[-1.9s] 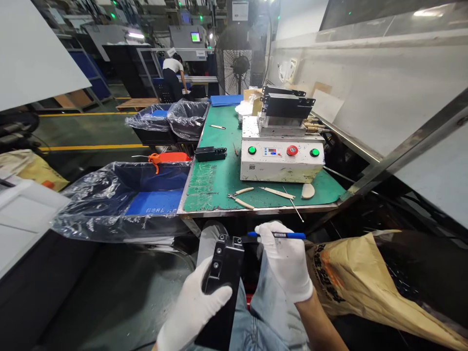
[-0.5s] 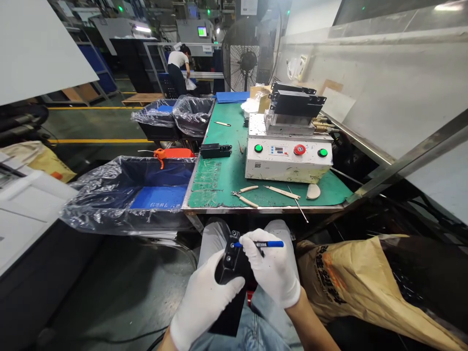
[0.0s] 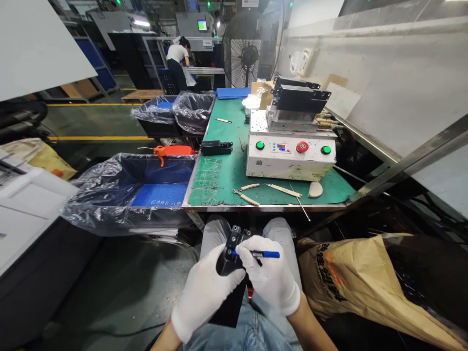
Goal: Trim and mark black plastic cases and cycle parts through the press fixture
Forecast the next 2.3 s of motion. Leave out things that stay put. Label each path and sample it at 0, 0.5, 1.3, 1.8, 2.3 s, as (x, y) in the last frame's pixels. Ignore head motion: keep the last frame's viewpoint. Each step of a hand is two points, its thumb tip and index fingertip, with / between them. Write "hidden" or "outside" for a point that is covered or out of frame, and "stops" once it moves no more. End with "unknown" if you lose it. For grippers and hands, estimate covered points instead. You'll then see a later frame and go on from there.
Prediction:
blue marker pen: (256, 253) (276, 242) (371, 149) (342, 152) hidden
black plastic case: (231, 276) (227, 242) (221, 151) stops
left hand: (244, 266)/(240, 245) (232, 238)/(229, 220) unknown
right hand: (241, 247)/(239, 257) (262, 236)/(254, 236) (359, 146)/(353, 151) (337, 152)/(333, 160) (334, 83)/(345, 71)

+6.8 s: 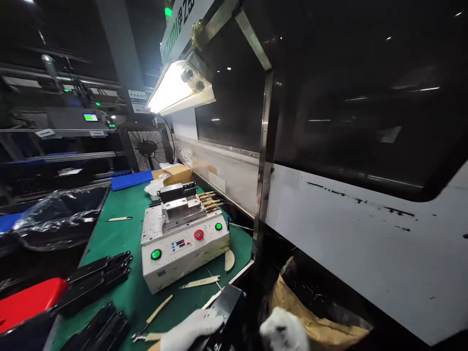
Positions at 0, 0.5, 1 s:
black plastic case: hidden (192, 251) (173, 196)
right hand: (271, 316)/(268, 323) (189, 261)/(193, 235) (184, 201)/(174, 185)

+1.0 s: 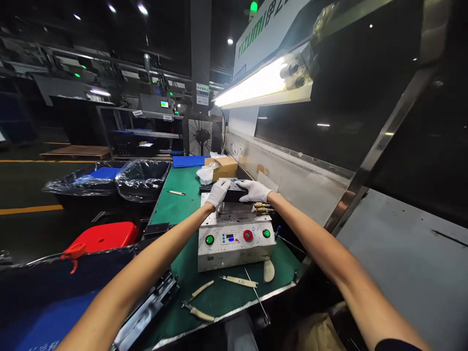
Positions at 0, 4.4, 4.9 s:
black plastic case: (233, 193) (236, 204) (236, 204)

